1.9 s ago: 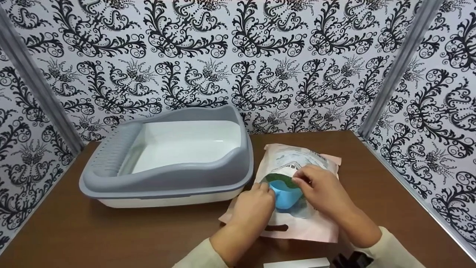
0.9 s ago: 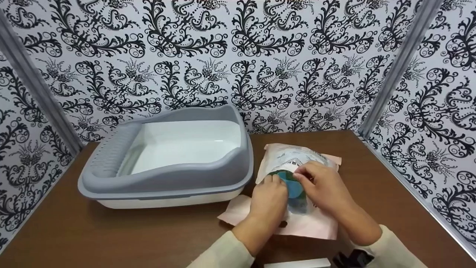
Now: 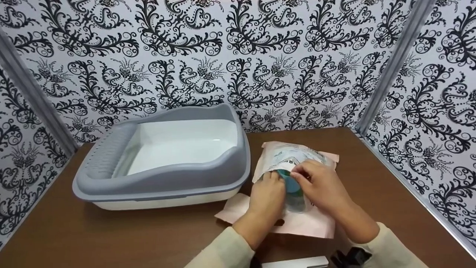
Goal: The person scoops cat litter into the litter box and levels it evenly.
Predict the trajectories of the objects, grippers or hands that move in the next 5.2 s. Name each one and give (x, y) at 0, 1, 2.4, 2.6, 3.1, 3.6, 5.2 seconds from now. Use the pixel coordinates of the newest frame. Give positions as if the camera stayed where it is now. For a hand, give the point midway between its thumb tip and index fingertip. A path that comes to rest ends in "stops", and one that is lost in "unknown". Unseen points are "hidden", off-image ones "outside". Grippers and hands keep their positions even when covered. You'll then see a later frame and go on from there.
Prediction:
blue plastic scoop: (290, 183) (287, 184) (287, 187) (287, 187) (286, 187) (286, 189) (269, 193)
left hand: (281, 187) (276, 197) (272, 196) (272, 200) (272, 199) (268, 200) (236, 210)

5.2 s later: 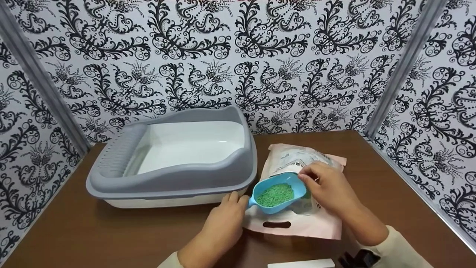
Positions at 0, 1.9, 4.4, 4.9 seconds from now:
blue plastic scoop: (275, 194) (246, 170) (180, 133) (186, 137)
left hand: (242, 211) (211, 188) (153, 150) (160, 148)

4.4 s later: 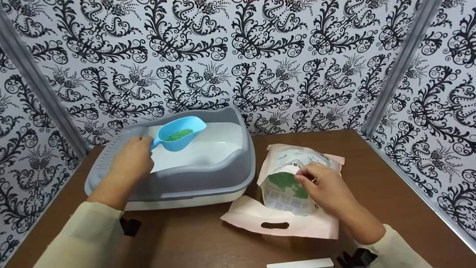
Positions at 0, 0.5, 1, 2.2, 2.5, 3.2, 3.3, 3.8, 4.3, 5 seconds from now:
blue plastic scoop: (178, 135) (184, 139) (189, 145) (195, 154) (194, 155) (193, 148) (193, 146) (194, 142) stops
left hand: (151, 153) (159, 151) (165, 152) (177, 152) (178, 152) (180, 144) (180, 142) stops

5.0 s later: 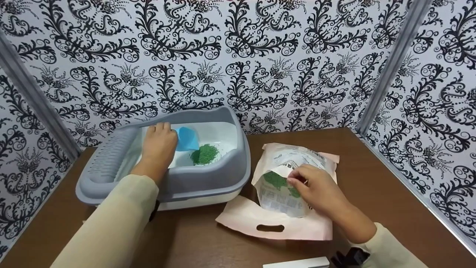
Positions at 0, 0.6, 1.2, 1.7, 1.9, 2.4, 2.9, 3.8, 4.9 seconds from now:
blue plastic scoop: (186, 139) (189, 137) (190, 134) (194, 135) (195, 135) (197, 135) (203, 137) (218, 141) (249, 177)
left hand: (170, 141) (164, 145) (165, 146) (169, 151) (170, 152) (171, 153) (175, 155) (188, 160) (213, 187)

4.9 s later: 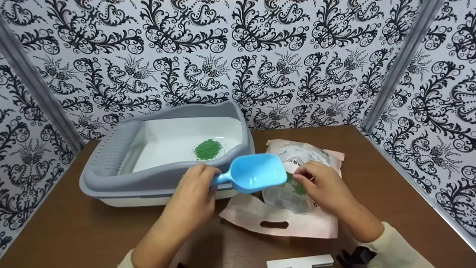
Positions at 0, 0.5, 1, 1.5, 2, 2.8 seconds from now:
blue plastic scoop: (254, 173) (257, 187) (261, 199) (266, 202) (270, 200) (277, 187)
left hand: (218, 183) (221, 198) (229, 208) (238, 212) (249, 213) (265, 193)

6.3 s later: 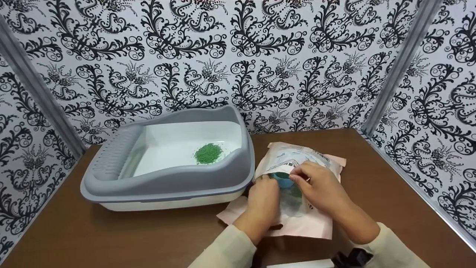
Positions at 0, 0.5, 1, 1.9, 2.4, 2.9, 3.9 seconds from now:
blue plastic scoop: (282, 181) (281, 181) (280, 185) (278, 192) (277, 191) (276, 192) (276, 197)
left hand: (272, 190) (270, 191) (266, 197) (256, 207) (255, 209) (256, 214) (251, 209)

